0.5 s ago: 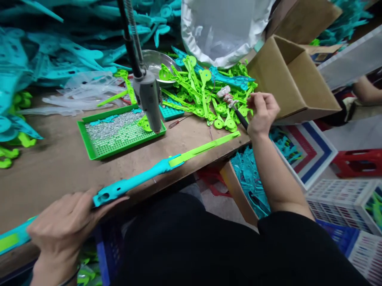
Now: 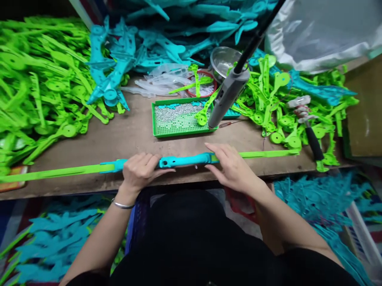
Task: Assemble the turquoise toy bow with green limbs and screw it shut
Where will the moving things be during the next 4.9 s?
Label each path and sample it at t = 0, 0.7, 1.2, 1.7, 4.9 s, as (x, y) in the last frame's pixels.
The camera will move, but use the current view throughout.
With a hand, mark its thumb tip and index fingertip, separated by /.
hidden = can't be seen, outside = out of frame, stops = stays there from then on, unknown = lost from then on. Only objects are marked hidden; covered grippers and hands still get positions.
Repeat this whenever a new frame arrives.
turquoise toy bow with green limbs: (167, 163) (168, 159) (165, 153) (165, 150) hidden
left hand: (169, 166)/(159, 160) (173, 151)/(162, 162) (106, 129)/(109, 117) (129, 158)/(126, 134) (166, 167)/(162, 151)
right hand: (208, 165)/(204, 146) (214, 181)/(207, 151) (213, 169)/(208, 149) (213, 165)/(202, 144) unknown

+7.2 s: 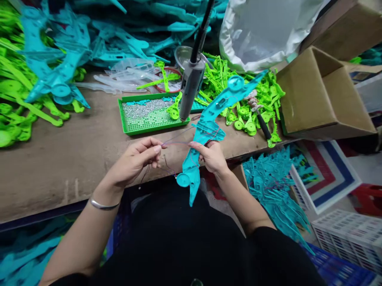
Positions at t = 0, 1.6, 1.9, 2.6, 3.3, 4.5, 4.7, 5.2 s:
turquoise bow half shell: (208, 130) (220, 132) (185, 146) (170, 144) (170, 141) (187, 145) (188, 146) (213, 131)
thin red and blue LED wires: (170, 155) (159, 146) (140, 164) (138, 144) (161, 172) (167, 170) (165, 170) (173, 171)
left hand: (164, 148)/(163, 149) (157, 161)/(150, 159) (127, 179)/(126, 176) (127, 161)/(124, 159) (136, 166)/(137, 156) (114, 158)/(113, 162) (112, 160)/(111, 165) (120, 169)/(122, 171)
right hand: (190, 142)/(196, 147) (196, 130)/(197, 129) (165, 148)/(167, 147) (201, 146)/(193, 134) (204, 143)/(195, 125) (215, 143)/(215, 132) (215, 142)/(215, 131) (217, 138)/(223, 122)

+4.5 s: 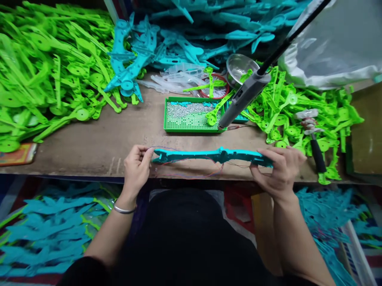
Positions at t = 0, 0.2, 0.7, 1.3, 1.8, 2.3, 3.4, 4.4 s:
turquoise bow half shell: (222, 155) (224, 156) (255, 147) (198, 150) stops
thin red and blue LED wires: (191, 172) (189, 172) (196, 175) (199, 192) stops
left hand: (153, 149)/(151, 152) (152, 150)/(149, 154) (155, 160)/(155, 162) (190, 168)/(192, 151) (195, 160)/(194, 145) (196, 160)/(195, 145) (196, 159)/(195, 142) (188, 153)/(193, 144)
right hand: (252, 160)/(258, 149) (253, 159)/(260, 148) (256, 155)/(272, 141) (223, 160)/(218, 144) (231, 160)/(217, 151) (249, 115)/(244, 108) (242, 110)/(238, 110) (242, 110)/(238, 110)

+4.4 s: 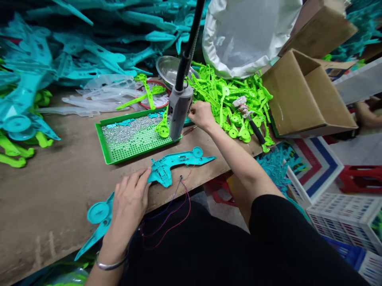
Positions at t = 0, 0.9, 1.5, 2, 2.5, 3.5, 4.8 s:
left hand: (149, 182)/(151, 168) (152, 184)/(156, 170) (153, 184)/(154, 170) (153, 185)/(155, 171) (153, 185)/(155, 171) (153, 183)/(154, 167) (140, 240)/(142, 243)
right hand: (190, 113)/(187, 114) (185, 159)/(179, 159) (187, 112)/(183, 108) (190, 130)/(192, 128) (185, 155)/(186, 154) (186, 162)/(182, 154) (196, 172)/(189, 174)

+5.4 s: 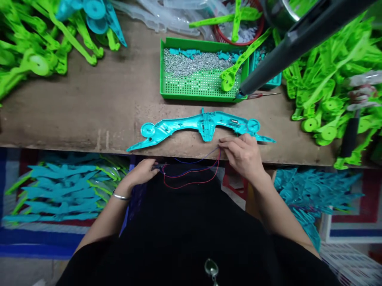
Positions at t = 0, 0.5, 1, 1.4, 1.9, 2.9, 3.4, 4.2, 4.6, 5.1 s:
turquoise bow half shell: (207, 124) (207, 124) (207, 124) (207, 124) (207, 124) (207, 124) (207, 124) (207, 124) (210, 122) (215, 119)
thin red and blue LED wires: (194, 172) (196, 171) (196, 170) (199, 174) (207, 158) (228, 177) (210, 157) (206, 155) (209, 144) (209, 135)
left hand: (160, 168)/(163, 162) (166, 174)/(166, 172) (162, 171)/(167, 166) (171, 178)/(171, 180) (191, 167)/(189, 169) (146, 144)/(145, 151) unknown
right hand: (225, 146)/(219, 145) (227, 144)/(222, 145) (227, 143)/(225, 146) (224, 157)/(218, 154) (195, 175)/(192, 175) (335, 212)/(337, 216) (282, 183)/(280, 181) (204, 148)/(211, 144) (206, 148)/(207, 117) (212, 139)/(212, 130)

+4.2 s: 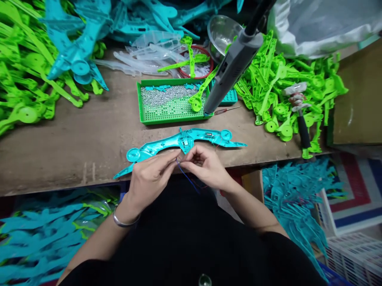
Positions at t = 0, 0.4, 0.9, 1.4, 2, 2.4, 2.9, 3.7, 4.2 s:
thin red and blue LED wires: (186, 169) (186, 159) (187, 150) (188, 145) (208, 153) (209, 157) (208, 158) (199, 147) (189, 145)
left hand: (174, 163)/(184, 153) (174, 159)/(190, 147) (181, 154)/(187, 146) (181, 148)/(182, 146) (199, 153)/(177, 122) (197, 152)/(180, 121) (174, 155)/(172, 150) (179, 142)/(179, 143) (169, 140)/(168, 142)
right hand: (181, 163)/(188, 158) (180, 162)/(179, 137) (187, 154)/(187, 146) (199, 147)/(192, 144) (208, 131)/(205, 134) (204, 135)/(203, 138) (201, 139)/(199, 141) (196, 139)/(191, 137) (197, 145)/(190, 142)

